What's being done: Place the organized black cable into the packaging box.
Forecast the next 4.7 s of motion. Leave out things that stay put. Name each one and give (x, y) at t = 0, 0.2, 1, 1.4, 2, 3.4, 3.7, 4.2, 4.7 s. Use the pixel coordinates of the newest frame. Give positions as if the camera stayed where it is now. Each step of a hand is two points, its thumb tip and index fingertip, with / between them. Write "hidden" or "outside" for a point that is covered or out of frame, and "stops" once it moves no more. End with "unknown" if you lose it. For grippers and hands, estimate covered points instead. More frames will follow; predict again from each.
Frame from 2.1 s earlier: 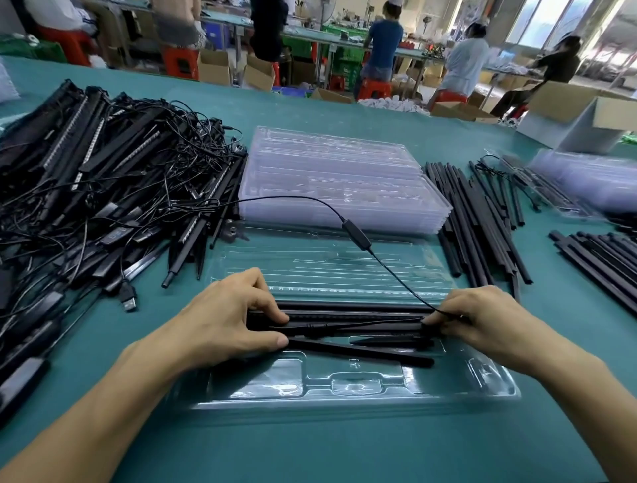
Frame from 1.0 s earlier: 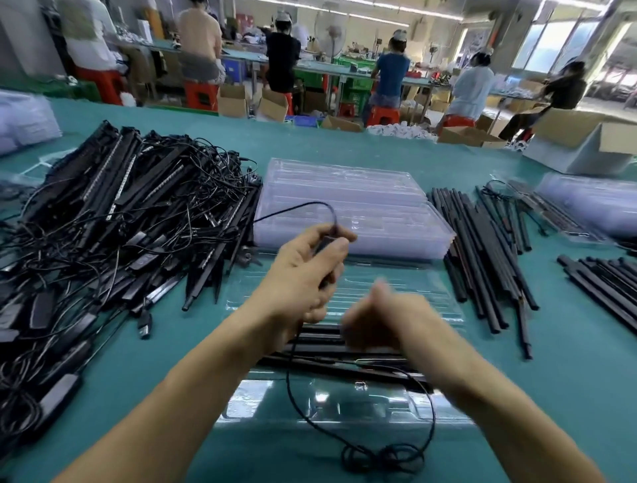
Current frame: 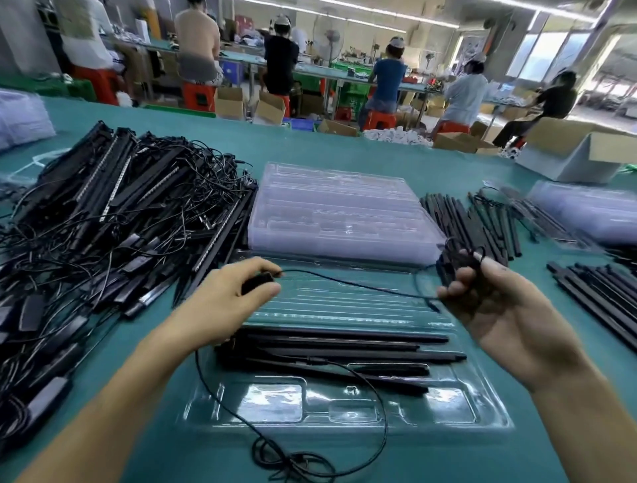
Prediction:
clear plastic clamshell box: (348, 349) (348, 349) (348, 349) (348, 349) (364, 366) (360, 338) stops
black USB cable with inline controller: (259, 283) (259, 299) (210, 319) (208, 309) (289, 314) (354, 397) (360, 394) (368, 399) (365, 398)
black light bar with rods: (338, 354) (338, 354) (341, 355) (336, 363) (336, 363) (359, 342) (350, 339) stops
left hand: (279, 286)/(284, 278) (287, 309)/(292, 296) (176, 177)/(221, 215) (209, 179)/(251, 221) (142, 191)/(151, 260) (313, 355)/(318, 338) (346, 402)/(335, 381) (361, 397)/(355, 380) (359, 391)/(354, 382)
right hand: (484, 259)/(464, 261) (468, 279)/(447, 264) (269, 358)/(259, 328) (153, 374)/(179, 341) (313, 313)/(298, 303) (369, 390)/(359, 370) (374, 390)/(370, 383) (410, 427)/(384, 369) (464, 407)/(450, 376)

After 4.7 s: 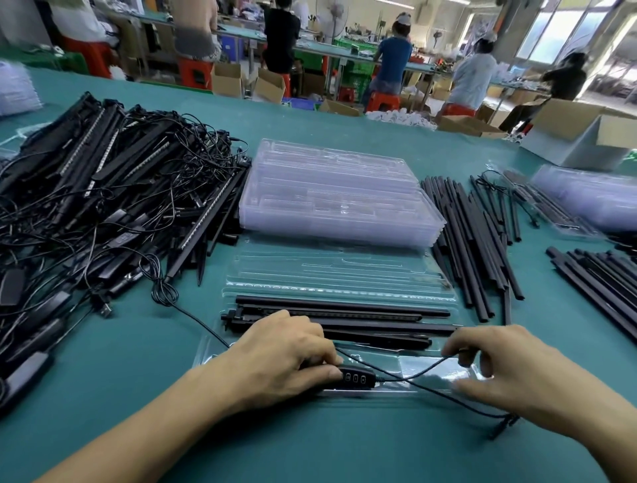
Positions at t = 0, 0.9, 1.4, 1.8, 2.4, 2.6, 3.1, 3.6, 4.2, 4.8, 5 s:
black USB cable with inline controller: (353, 378) (358, 378) (359, 372) (360, 376) (362, 378) (367, 379) (364, 377) (359, 379) (359, 377) stops
left hand: (347, 371)/(343, 362) (350, 377)/(349, 364) (350, 376)/(356, 359) (355, 367)/(365, 354) (360, 369)/(365, 356) (360, 375)/(368, 353) (357, 378)/(368, 345) (357, 378)/(348, 366) (339, 395)/(320, 388) (339, 377)/(308, 374) (372, 337)/(359, 289)
right hand: (454, 388)/(441, 357) (457, 300)/(442, 293) (432, 390)/(416, 311) (473, 355)/(476, 329) (443, 361)/(431, 328) (437, 321)/(430, 315) (373, 389)/(356, 369) (374, 394)/(370, 379) (405, 380)/(396, 377) (450, 343)/(443, 317) (442, 354)/(438, 327)

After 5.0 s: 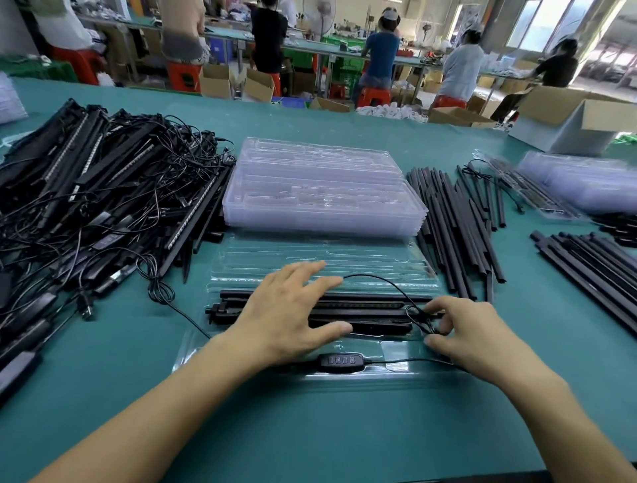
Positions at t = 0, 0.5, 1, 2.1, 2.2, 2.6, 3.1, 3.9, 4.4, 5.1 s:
left hand: (351, 323)/(341, 278) (435, 372)/(424, 344) (411, 336)/(396, 337) (422, 344)/(407, 317) (425, 344)/(403, 326) (425, 358)/(408, 353) (440, 360)/(433, 348) (431, 349)/(414, 334) (408, 349)/(395, 336) (175, 301)/(160, 314)
right hand: (424, 338)/(420, 312) (433, 310)/(429, 292) (445, 323)/(444, 328) (419, 350)/(418, 352) (429, 355)/(424, 358) (441, 337)/(439, 347) (423, 323)/(407, 317) (441, 366)/(436, 356) (408, 361)/(396, 340) (406, 364)/(395, 352)

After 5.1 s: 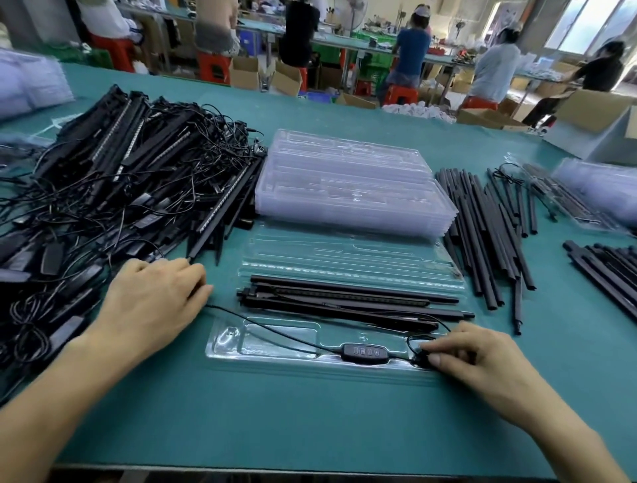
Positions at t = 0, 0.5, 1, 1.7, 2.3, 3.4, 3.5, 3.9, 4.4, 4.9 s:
left hand: (208, 282)/(194, 293) (256, 314)/(250, 317) (297, 319)/(294, 295) (304, 345)/(311, 298) (305, 341)/(308, 308) (307, 344)/(312, 305) (306, 342)/(310, 305) (305, 345)/(308, 305) (306, 344)/(310, 306) (309, 328)/(310, 307)
right hand: (428, 362)/(419, 349) (433, 361)/(424, 360) (422, 364)/(416, 359) (414, 349)/(405, 317) (426, 341)/(423, 338) (406, 341)/(410, 350) (416, 341)/(422, 353) (452, 339)/(466, 358) (427, 346)/(433, 357) (454, 357)/(449, 355)

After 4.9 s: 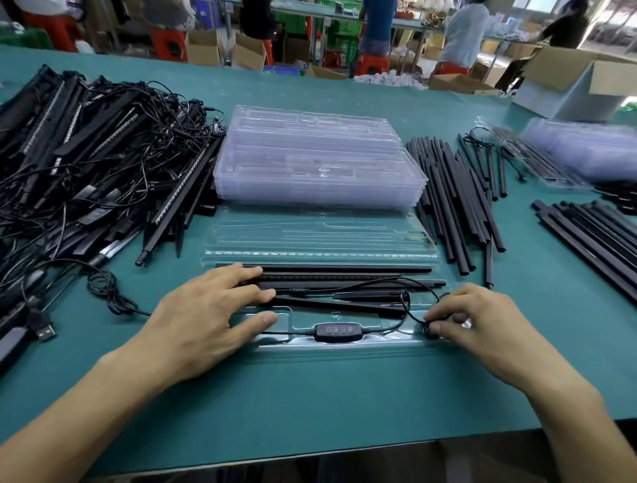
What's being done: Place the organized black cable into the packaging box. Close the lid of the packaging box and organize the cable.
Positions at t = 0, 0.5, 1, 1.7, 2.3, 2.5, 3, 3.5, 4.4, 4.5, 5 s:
clear plastic clamshell box: (326, 278) (326, 278) (326, 278) (326, 278) (326, 278) (326, 278) (320, 289) (319, 277) (319, 297) stops
black USB cable with inline controller: (337, 332) (338, 335) (344, 335) (370, 332) (409, 331) (407, 329) (400, 339) (398, 328) (329, 328) stops
left hand: (275, 314)/(279, 291) (273, 316)/(272, 301) (355, 306)/(345, 280) (402, 323)/(409, 282) (404, 323)/(408, 287) (402, 325)/(406, 286) (392, 335)/(399, 294) (394, 326)/(401, 287) (312, 342)/(310, 319) (320, 346)/(309, 324) (328, 341)/(318, 315)
right hand: (427, 326)/(422, 324) (391, 331)/(405, 331) (398, 330)/(407, 307) (401, 313)/(393, 286) (404, 249)/(401, 252) (380, 223)/(396, 212) (398, 205)/(409, 208) (480, 220)/(470, 242) (429, 326)/(411, 313) (421, 324)/(407, 313) (452, 322)/(455, 335)

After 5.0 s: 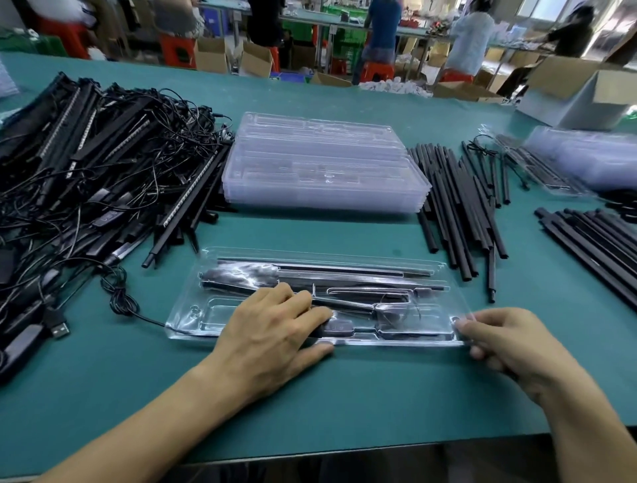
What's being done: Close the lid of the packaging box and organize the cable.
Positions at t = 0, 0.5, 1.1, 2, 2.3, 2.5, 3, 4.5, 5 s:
clear plastic clamshell box: (323, 299) (317, 303) (318, 304) (313, 303) (313, 303) (315, 305) (332, 306) (318, 143) hidden
black USB cable with inline controller: (334, 328) (334, 328) (334, 328) (334, 328) (334, 328) (334, 328) (334, 328) (353, 120) hidden
black light bar with rods: (320, 283) (320, 283) (320, 283) (320, 283) (320, 283) (320, 283) (320, 283) (295, 152) hidden
left hand: (332, 343)/(322, 318) (332, 344)/(317, 320) (344, 342)/(323, 327) (332, 348)/(321, 316) (333, 348)/(322, 323) (333, 344)/(322, 324) (283, 292)/(265, 244) (308, 212)/(310, 229) unknown
right hand: (455, 327)/(457, 340) (455, 338)/(464, 340) (458, 339)/(469, 325) (333, 316)/(342, 305) (333, 319)/(341, 298) (333, 317)/(341, 300) (353, 287)/(367, 262) (370, 236)/(349, 247) unknown

